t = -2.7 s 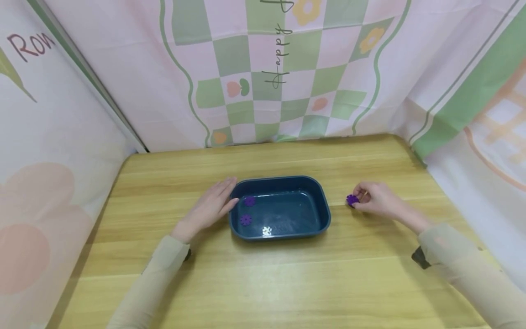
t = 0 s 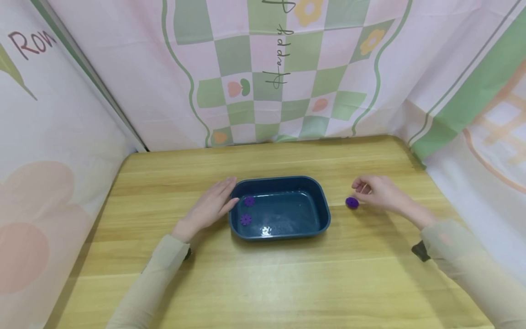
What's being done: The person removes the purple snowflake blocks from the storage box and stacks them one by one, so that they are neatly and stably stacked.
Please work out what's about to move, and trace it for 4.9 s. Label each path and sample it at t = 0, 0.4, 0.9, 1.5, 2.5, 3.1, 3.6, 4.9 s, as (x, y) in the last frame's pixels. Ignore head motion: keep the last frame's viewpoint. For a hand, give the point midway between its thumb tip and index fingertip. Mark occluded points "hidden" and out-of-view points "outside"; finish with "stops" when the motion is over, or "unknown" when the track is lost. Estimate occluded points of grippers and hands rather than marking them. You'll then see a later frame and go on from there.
right hand: (364, 193) (351, 191) (331, 189) (308, 191) (278, 191) (264, 196) (259, 201) (257, 203)

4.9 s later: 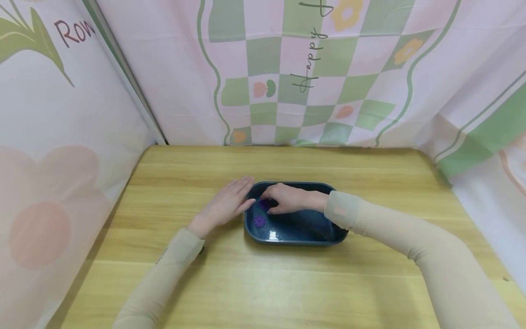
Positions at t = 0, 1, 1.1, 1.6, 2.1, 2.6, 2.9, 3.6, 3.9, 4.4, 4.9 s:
purple snowflake block: (265, 204) (265, 206) (265, 206) (267, 210) (268, 210) (272, 206) (281, 201) (302, 193) (315, 191) (334, 190) (352, 190)
right hand: (275, 206) (275, 211) (275, 211) (275, 212) (277, 213) (283, 207) (292, 202) (315, 194) (327, 192) (347, 193) (366, 194)

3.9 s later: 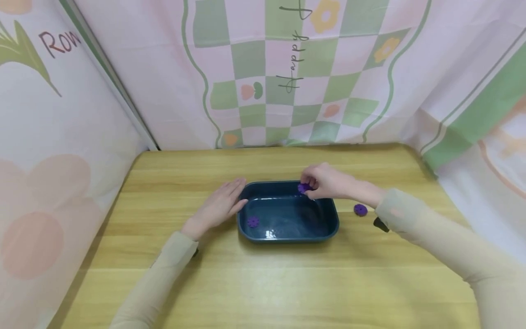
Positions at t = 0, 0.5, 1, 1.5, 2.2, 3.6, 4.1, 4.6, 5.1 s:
purple snowflake block: (304, 188) (323, 187) (340, 186) (349, 196) (359, 203) (362, 207) stops
right hand: (316, 189) (335, 189) (353, 189) (362, 200) (370, 207) (374, 210) (375, 207) (367, 198) (352, 191)

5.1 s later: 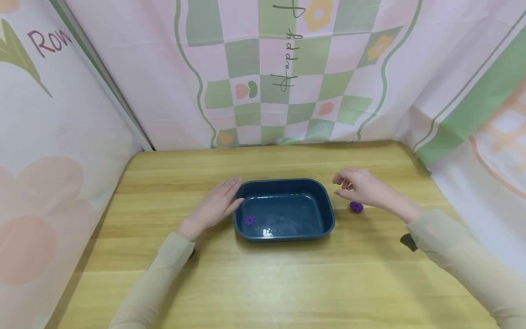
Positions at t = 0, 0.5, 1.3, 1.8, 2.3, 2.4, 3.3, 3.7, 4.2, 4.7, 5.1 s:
right hand: (347, 189) (333, 185) (307, 188) (289, 191) (275, 200) (272, 203) (261, 212) (259, 216) stops

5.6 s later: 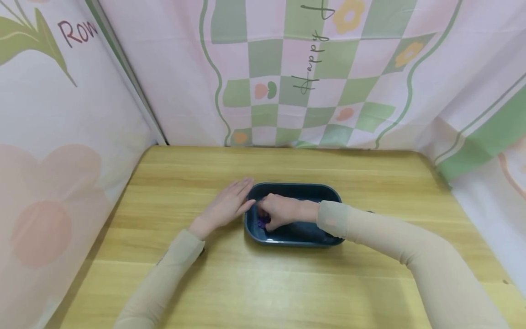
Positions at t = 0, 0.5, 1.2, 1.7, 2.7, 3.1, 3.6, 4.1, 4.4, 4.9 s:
purple snowflake block: (262, 221) (268, 216) (284, 207) (295, 202) (334, 196) (348, 195) (359, 202) (366, 207) (370, 209) (372, 212)
right hand: (272, 223) (279, 217) (295, 209) (309, 205) (347, 198) (362, 199) (373, 207) (379, 212) (382, 215) (385, 217)

